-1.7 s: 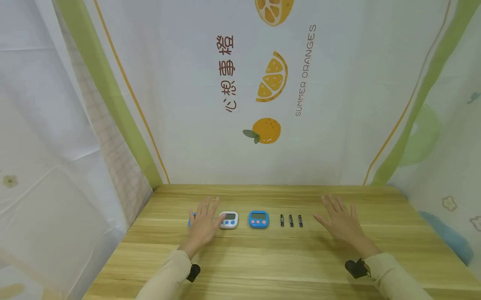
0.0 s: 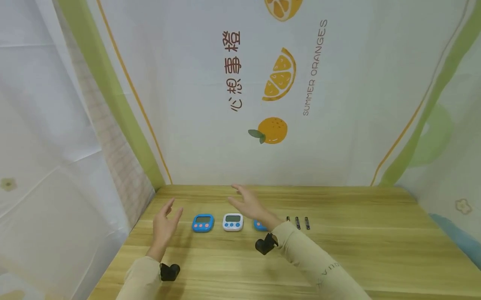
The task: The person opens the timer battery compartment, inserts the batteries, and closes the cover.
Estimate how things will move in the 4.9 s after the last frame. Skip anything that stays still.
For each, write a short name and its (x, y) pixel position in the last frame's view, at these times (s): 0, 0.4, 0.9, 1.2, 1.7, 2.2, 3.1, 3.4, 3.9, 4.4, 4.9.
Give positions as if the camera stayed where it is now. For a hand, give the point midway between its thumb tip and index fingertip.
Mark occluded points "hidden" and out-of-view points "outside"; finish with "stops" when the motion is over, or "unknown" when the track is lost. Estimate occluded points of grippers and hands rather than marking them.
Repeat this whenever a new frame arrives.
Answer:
blue digital timer: (203, 223) (203, 223) (203, 223) (203, 223) (202, 220) (201, 224) (204, 236) (210, 240) (217, 238) (234, 213) (258, 200)
left hand: (174, 204) (176, 210) (181, 216) (183, 218) (188, 221) (189, 225) (192, 237) (198, 241) (206, 240) (222, 213) (245, 202)
right hand: (225, 191) (217, 198) (206, 211) (205, 217) (204, 222) (204, 226) (207, 238) (212, 242) (220, 239) (236, 213) (261, 200)

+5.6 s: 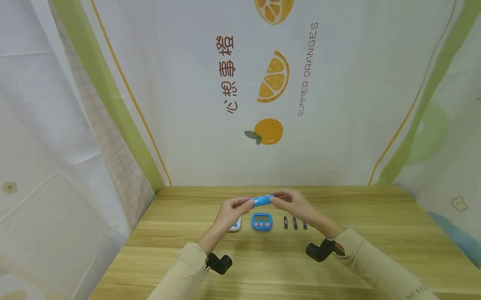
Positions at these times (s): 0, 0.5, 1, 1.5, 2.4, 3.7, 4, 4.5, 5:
blue battery cover: hidden (258, 194) (260, 193) (264, 186) (264, 200) (266, 202) (266, 201) (265, 203) (269, 200)

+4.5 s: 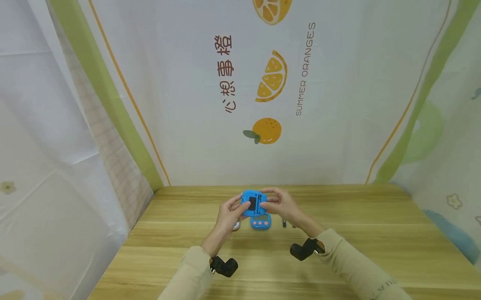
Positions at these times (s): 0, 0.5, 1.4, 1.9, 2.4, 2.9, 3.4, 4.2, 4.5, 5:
blue battery cover: (263, 202) (268, 199) (269, 241) (269, 244) stops
black AAA battery: (303, 222) (303, 222) (303, 222) (303, 222) (303, 222) (303, 222) (303, 222) (305, 220) (304, 213) (283, 201)
right hand: (257, 198) (263, 195) (263, 237) (263, 241) (266, 239) (292, 214) (301, 220) (301, 222) (299, 214) (278, 202)

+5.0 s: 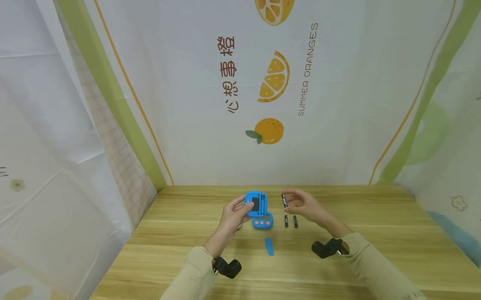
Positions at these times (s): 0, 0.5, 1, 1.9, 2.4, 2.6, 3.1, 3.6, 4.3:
black AAA battery: (285, 201) (268, 204) (265, 206) (265, 206) (266, 206) (267, 206) (267, 208) (261, 205) (262, 206)
right hand: (280, 202) (264, 205) (260, 207) (261, 211) (262, 205) (262, 206) (262, 207) (266, 214) (265, 242)

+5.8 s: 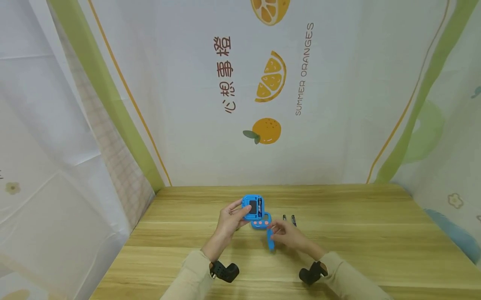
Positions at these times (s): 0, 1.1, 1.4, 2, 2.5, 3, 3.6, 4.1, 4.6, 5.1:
blue digital timer: (253, 208) (252, 207) (252, 208) (253, 208) (253, 208) (252, 206) (252, 208) (248, 211) (238, 214) (214, 210)
blue battery cover: (271, 239) (261, 207) (261, 208) (261, 208) (262, 208) (259, 204) hidden hidden hidden hidden
left hand: (244, 203) (242, 203) (243, 203) (244, 204) (244, 204) (242, 204) (242, 207) (240, 210) (228, 214) (203, 213)
right hand: (265, 234) (258, 202) (258, 203) (258, 204) (257, 205) (255, 209) (254, 209) (252, 209) (239, 213) (216, 210)

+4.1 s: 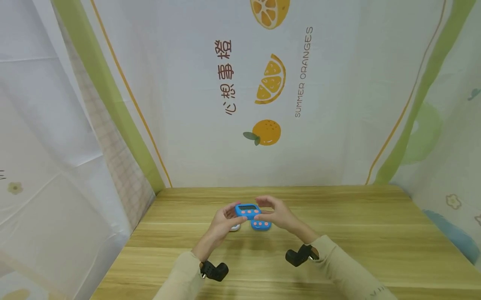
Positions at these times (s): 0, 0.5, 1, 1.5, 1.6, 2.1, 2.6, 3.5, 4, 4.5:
blue digital timer: (248, 212) (238, 214) (215, 211) (205, 217) (204, 219) stops
left hand: (240, 210) (228, 214) (204, 213) (194, 220) (193, 222) (191, 227) (190, 227) (201, 207) (220, 218) (221, 221)
right hand: (252, 209) (239, 213) (216, 211) (208, 219) (206, 220) (204, 224) (203, 225) (223, 199) (231, 214) (232, 221)

